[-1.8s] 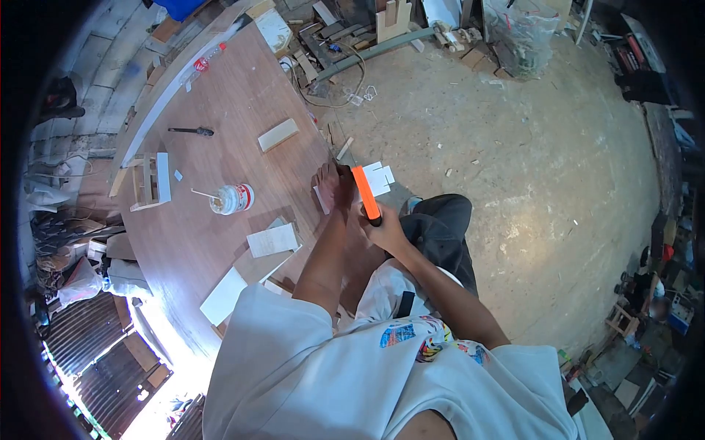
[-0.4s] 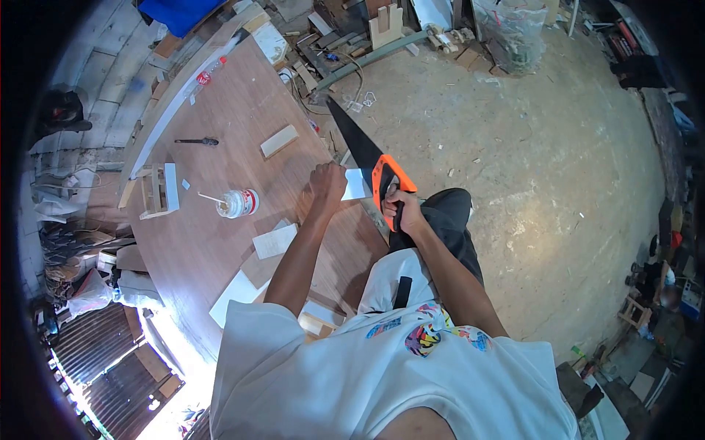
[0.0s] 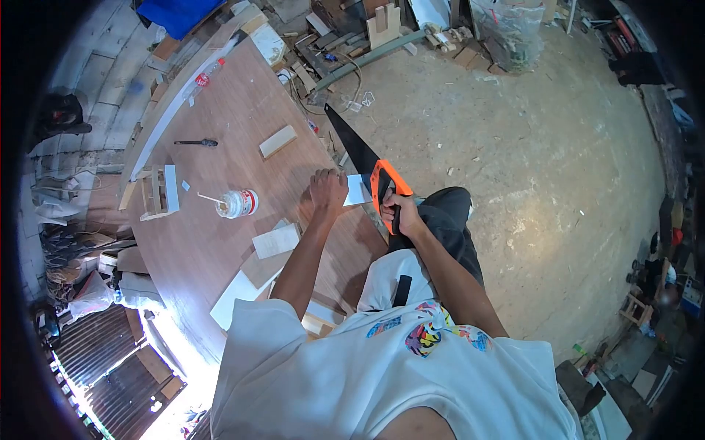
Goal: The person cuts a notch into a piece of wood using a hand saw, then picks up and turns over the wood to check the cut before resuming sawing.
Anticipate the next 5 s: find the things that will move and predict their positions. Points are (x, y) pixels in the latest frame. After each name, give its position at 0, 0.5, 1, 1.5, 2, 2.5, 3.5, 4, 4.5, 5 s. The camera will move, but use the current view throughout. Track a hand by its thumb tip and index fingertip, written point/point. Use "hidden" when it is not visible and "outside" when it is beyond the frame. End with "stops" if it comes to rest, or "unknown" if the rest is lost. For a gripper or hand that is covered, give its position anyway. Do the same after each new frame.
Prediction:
hand saw with orange and black handle: (370, 165) (353, 155) (339, 153) (337, 150) (331, 145) (324, 138) (329, 141) (314, 138) (325, 145) (328, 145)
white notched wood piece: (352, 190) (354, 193) (357, 187) (360, 185) (357, 184) (354, 181) (350, 189) (354, 179) (359, 168) (349, 180)
right hand: (388, 201)/(393, 202) (354, 183)/(358, 177) (331, 128)/(327, 143) (327, 130)/(328, 143) (317, 142)/(323, 143) (313, 141)/(318, 142) (333, 164)/(334, 161) (315, 162)/(317, 159) (330, 175)/(332, 172) (334, 174)/(336, 171)

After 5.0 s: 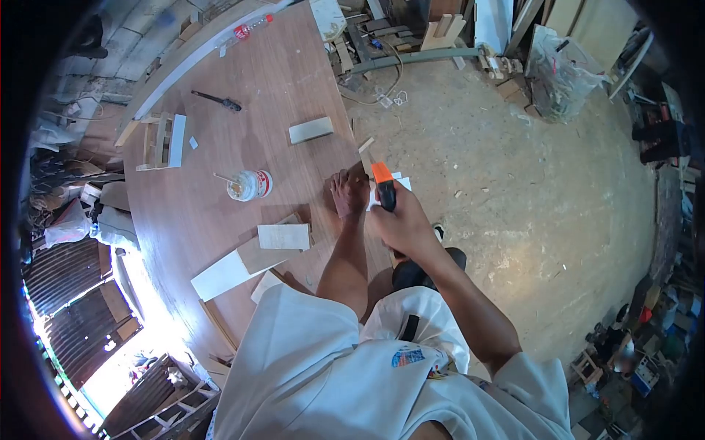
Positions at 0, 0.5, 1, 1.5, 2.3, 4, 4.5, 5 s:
hand saw with orange and black handle: (380, 172) (384, 176) (376, 160) (384, 180) (390, 184) (375, 166) (386, 199) (392, 187)
right hand: (378, 206)/(380, 202) (381, 207)/(384, 205) (373, 189)/(373, 187) (384, 213)/(383, 210) (386, 218)/(390, 220) (376, 207)/(379, 203) (386, 234)/(388, 226) (390, 224)/(393, 222)

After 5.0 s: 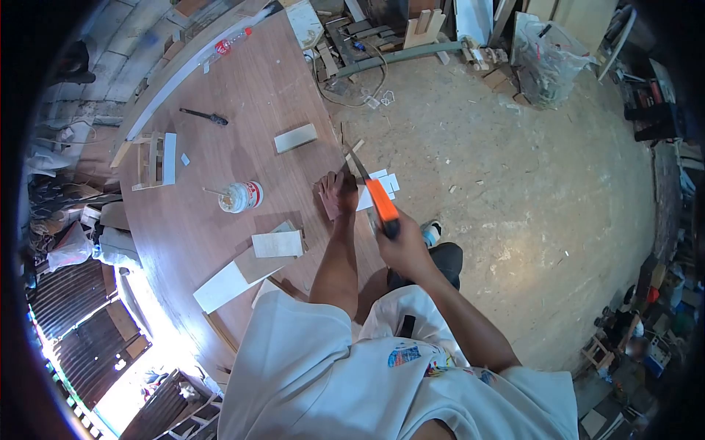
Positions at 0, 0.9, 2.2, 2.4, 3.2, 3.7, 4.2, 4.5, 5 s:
hand saw with orange and black handle: (373, 187) (359, 171) (373, 209) (362, 165) (366, 170) (366, 174) (386, 227) (368, 185) (386, 220)
white notched wood piece: hidden (375, 186) (367, 192) (377, 184) (363, 194) stops
right hand: (375, 224)/(377, 222) (364, 208)/(366, 204) (374, 244)/(376, 238) (365, 205)/(366, 202) (371, 209)/(371, 203) (370, 219)/(371, 215) (390, 275)/(390, 266) (372, 230)/(374, 224) (388, 261)/(388, 254)

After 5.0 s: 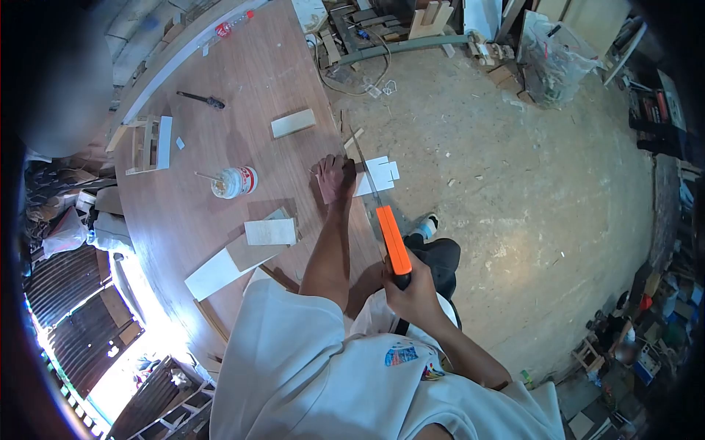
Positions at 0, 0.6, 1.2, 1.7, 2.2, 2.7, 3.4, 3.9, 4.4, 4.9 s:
hand saw with orange and black handle: (383, 211) (388, 159) (374, 153) (361, 151) (363, 140) (357, 127) (358, 178) (430, 135) (425, 126) (438, 121)
white notched wood piece: (365, 180) (365, 188) (363, 184) (376, 168) (362, 183) (366, 179) (366, 172) (356, 169) (355, 167) (305, 209)
left hand: (347, 163)/(344, 161) (354, 162)/(351, 163) (348, 160)/(345, 161) (347, 160)/(344, 157) (347, 159)/(343, 159) (342, 158)/(340, 159) (336, 157)/(334, 156) (349, 170)/(334, 160) (371, 190)/(339, 171) (281, 234)/(305, 187)
right hand: (384, 254)/(384, 247) (374, 154)/(379, 156) (364, 166)/(368, 165) (362, 189)/(363, 181) (353, 155)/(356, 150) (343, 134)/(349, 136) (370, 230)/(369, 226) (419, 206)/(424, 206) (439, 196)/(446, 187) (452, 187)/(454, 175)

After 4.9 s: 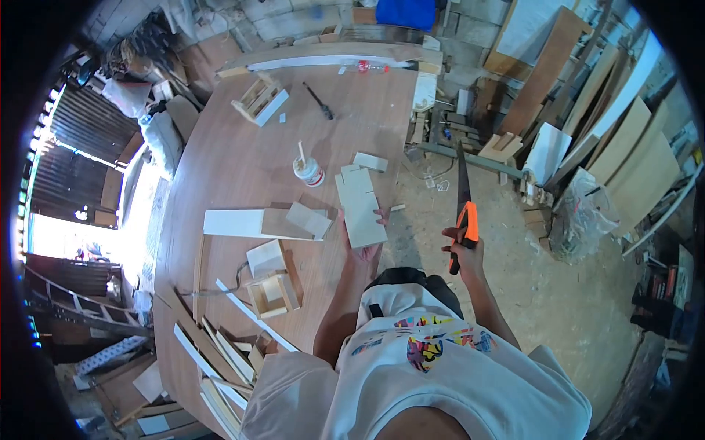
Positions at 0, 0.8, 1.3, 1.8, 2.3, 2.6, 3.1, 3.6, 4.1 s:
hand saw with orange and black handle: (465, 202) (438, 225) (459, 188) (502, 173) (499, 181) (494, 186) (488, 198) (485, 202) (494, 199)
white notched wood piece: (360, 207) (366, 210) (391, 204) (426, 201) (425, 207) (420, 213) (416, 221) (413, 227) (425, 237)
left hand: (336, 211)/(369, 195) (357, 242)/(374, 206) (393, 236)/(387, 198) (387, 208)/(393, 199) (383, 209)/(391, 204) (377, 214)/(384, 208) (377, 222)/(378, 212) (371, 227)/(378, 221) (391, 254)/(395, 235)
right hand: (454, 248)/(459, 239) (431, 249)/(437, 246) (446, 219)/(450, 212) (482, 200)/(484, 190) (483, 208)/(484, 198) (477, 214)/(479, 204) (471, 222)/(474, 216) (469, 227)/(471, 221) (478, 234)/(487, 214)

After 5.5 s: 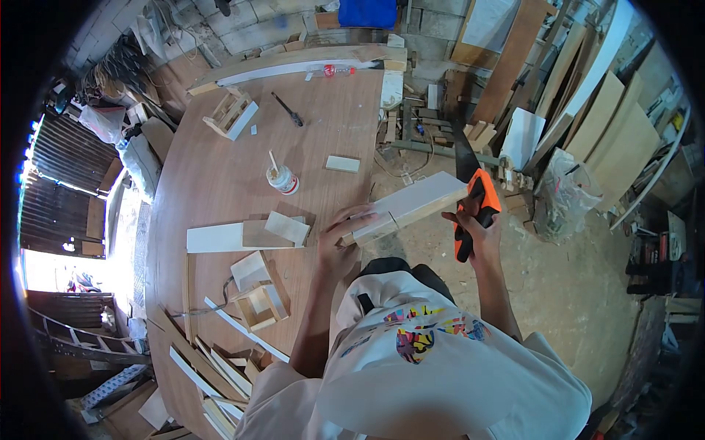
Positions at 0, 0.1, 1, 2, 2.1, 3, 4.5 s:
hand saw with orange and black handle: (470, 174) (471, 171) (463, 167) (455, 172) (455, 173) (415, 192) (436, 185)
white notched wood piece: (404, 207) (399, 206) (381, 203) (381, 209) (382, 209) (397, 213) (383, 225)
left hand: (372, 236)/(376, 218) (370, 230)/(369, 212) (333, 207)/(343, 206) (335, 210)/(343, 208) (339, 210)/(346, 207) (415, 259)/(405, 208) (384, 252)/(380, 203)
right hand: (460, 213)/(467, 209) (462, 210)/(468, 207) (458, 206)/(458, 201) (444, 207)/(446, 202) (441, 206)/(445, 204) (407, 220)/(412, 219) (430, 215)/(433, 211)

